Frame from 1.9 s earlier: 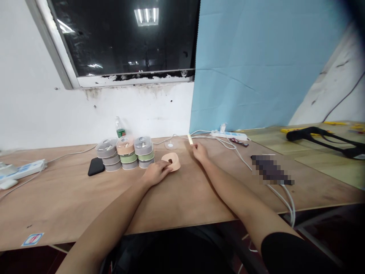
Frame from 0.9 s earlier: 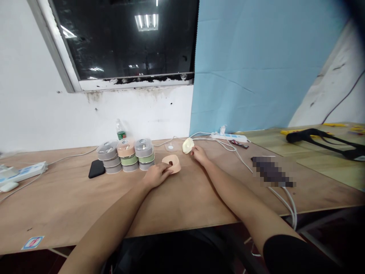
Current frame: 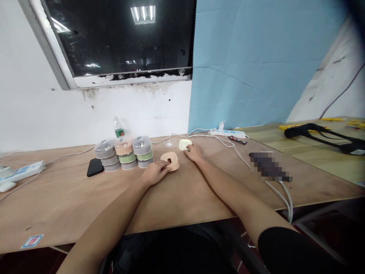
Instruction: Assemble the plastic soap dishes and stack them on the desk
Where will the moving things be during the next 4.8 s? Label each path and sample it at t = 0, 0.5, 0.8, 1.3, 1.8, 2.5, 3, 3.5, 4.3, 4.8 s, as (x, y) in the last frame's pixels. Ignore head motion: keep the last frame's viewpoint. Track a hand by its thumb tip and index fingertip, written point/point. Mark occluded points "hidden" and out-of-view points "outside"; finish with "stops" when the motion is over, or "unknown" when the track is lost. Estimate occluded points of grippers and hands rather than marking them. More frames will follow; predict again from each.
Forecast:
cream soap dish base: (185, 144) (192, 143) (194, 144) (194, 144) (200, 140) (197, 140) (194, 141) stops
peach soap dish shell: (170, 161) (170, 161) (171, 159) (181, 151) (188, 145) (181, 143) stops
gray soap dish shell: (141, 145) (141, 145) (141, 145) (141, 145) (141, 145) (141, 145) (141, 145) (143, 145) (170, 164) (169, 164)
clear plastic lid: (141, 142) (141, 142) (141, 142) (141, 142) (141, 142) (141, 142) (141, 142) (142, 141) (170, 161) (169, 160)
left hand: (170, 168)/(171, 166) (170, 169)/(171, 166) (168, 169)/(171, 163) (169, 174)/(170, 163) (170, 175)/(171, 168) (170, 175)/(171, 168) (167, 167)/(169, 163) (148, 151)/(141, 142) (173, 174)/(172, 159) (168, 164)/(168, 155)
right hand: (185, 150)/(187, 147) (190, 147)/(193, 146) (177, 150)/(175, 147) (177, 156)/(179, 156) (187, 146)/(193, 145) (197, 143)/(202, 140) (189, 146)/(193, 145) (188, 146)/(192, 145) (188, 146)/(192, 145) (190, 142)/(191, 140)

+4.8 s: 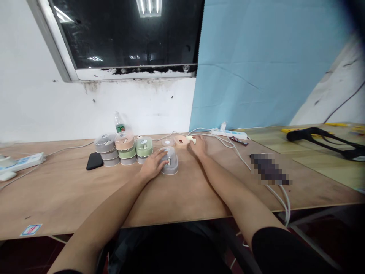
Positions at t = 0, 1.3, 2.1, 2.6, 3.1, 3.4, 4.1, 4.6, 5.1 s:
gray soap dish shell: (169, 161) (167, 162) (165, 152) (162, 149) (164, 151) (165, 151) (165, 152) (165, 152) (156, 143)
clear plastic lid: (169, 158) (167, 142) hidden hidden hidden hidden hidden hidden (168, 141)
cream soap dish base: hidden hidden hidden (170, 150) (197, 129) (203, 132) (195, 139) (193, 139) (197, 140)
left hand: (167, 161)/(168, 152) (172, 171)/(170, 161) (167, 160)/(164, 153) (161, 155)/(161, 147) (166, 162)/(165, 151) (167, 162)/(166, 153) (168, 163)/(166, 154) (168, 163)/(167, 154) (158, 158)/(156, 144)
right hand: (191, 140)/(192, 138) (171, 144)/(167, 140) (172, 147)/(168, 141) (174, 146)/(172, 146) (198, 138)/(196, 137) (204, 140)/(202, 139) (198, 141)/(198, 141) (197, 141)/(196, 142) (160, 157)/(160, 153)

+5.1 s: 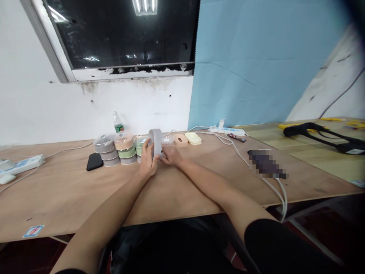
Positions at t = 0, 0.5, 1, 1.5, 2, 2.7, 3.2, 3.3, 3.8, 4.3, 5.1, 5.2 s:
gray soap dish shell: (156, 142) (152, 141) (181, 124) (180, 135) stops
green soap dish shell: (141, 145) (141, 145) (144, 145) (146, 145) (149, 145) (149, 146) (154, 147) (161, 148) (165, 154) stops
clear plastic lid: (141, 141) (141, 141) (144, 141) (146, 142) (148, 142) (148, 143) (154, 143) (160, 144) (165, 150) stops
left hand: (158, 156)/(156, 143) (156, 153)/(154, 141) (151, 149)/(145, 141) (152, 152)/(149, 144) (154, 154)/(149, 144) (154, 154)/(148, 143) (158, 155)/(154, 144) (162, 158)/(159, 146) (166, 165)/(166, 151) stops
right hand: (160, 156)/(160, 152) (157, 156)/(157, 157) (182, 136)/(180, 135) (184, 141)/(181, 137) (183, 141)/(182, 138) (183, 142)/(181, 137) (184, 143)/(183, 138) (183, 139)/(185, 135) unknown

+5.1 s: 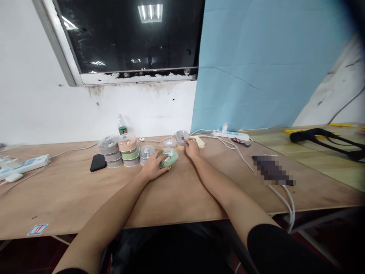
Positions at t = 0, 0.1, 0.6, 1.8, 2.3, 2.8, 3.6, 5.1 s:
clear plastic lid: (169, 155) (169, 155) (169, 155) (166, 150) (160, 150) (171, 142) stops
left hand: (169, 169)/(169, 155) (169, 169)/(169, 155) (169, 169)/(169, 155) (167, 163)/(164, 151) (155, 151)/(153, 147) (167, 161)/(166, 155) (168, 165)/(167, 159) (168, 166)/(169, 161)
right hand: (187, 144)/(184, 141) (187, 144)/(184, 140) (186, 143)/(185, 139) (171, 150)/(170, 146) (167, 156)/(167, 149) (179, 139)/(177, 148) (173, 145)/(170, 141) (172, 146)/(168, 141)

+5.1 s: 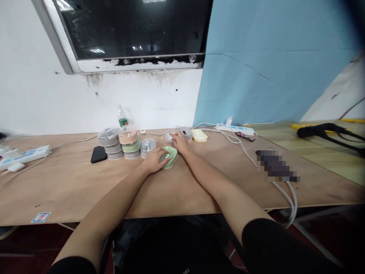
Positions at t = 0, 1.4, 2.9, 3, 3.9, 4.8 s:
green soap dish shell: (168, 157) (164, 144) (172, 149) (172, 150) (162, 140) (184, 123)
cream soap dish base: hidden (168, 148) (203, 132) (202, 133) stops
left hand: (169, 159)/(170, 154) (163, 147)/(164, 148) (173, 161)/(171, 147) (173, 161)/(171, 147) (164, 149)/(161, 140) (167, 152)/(163, 143)
right hand: (173, 139)/(169, 134) (173, 145)/(172, 145) (210, 136)/(205, 136) (208, 136)/(203, 136) (184, 137)/(182, 135) (188, 134)/(184, 130)

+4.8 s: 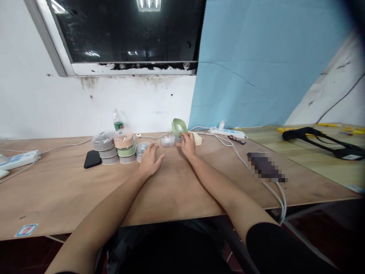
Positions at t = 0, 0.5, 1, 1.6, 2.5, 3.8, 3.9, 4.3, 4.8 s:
gray soap dish shell: (143, 151) (143, 151) (144, 151) (152, 152) (158, 155) (157, 151) (157, 150) (160, 143) (165, 128)
clear plastic lid: (143, 148) (143, 148) (144, 147) (152, 149) (161, 136) (168, 138) stops
left hand: (163, 156)/(159, 147) (163, 156)/(160, 149) (158, 158)/(153, 149) (160, 158)/(152, 148) (165, 158)/(159, 146) (161, 155)/(162, 151) (160, 153)/(161, 149) (156, 149)/(158, 145) unknown
right hand: (183, 137)/(180, 133) (185, 139)/(183, 133) (183, 140)/(182, 133) (184, 139)/(184, 132) (162, 152)/(158, 150) (166, 148)/(162, 142) (167, 148)/(162, 141) (165, 150)/(164, 141) (172, 141)/(169, 139)

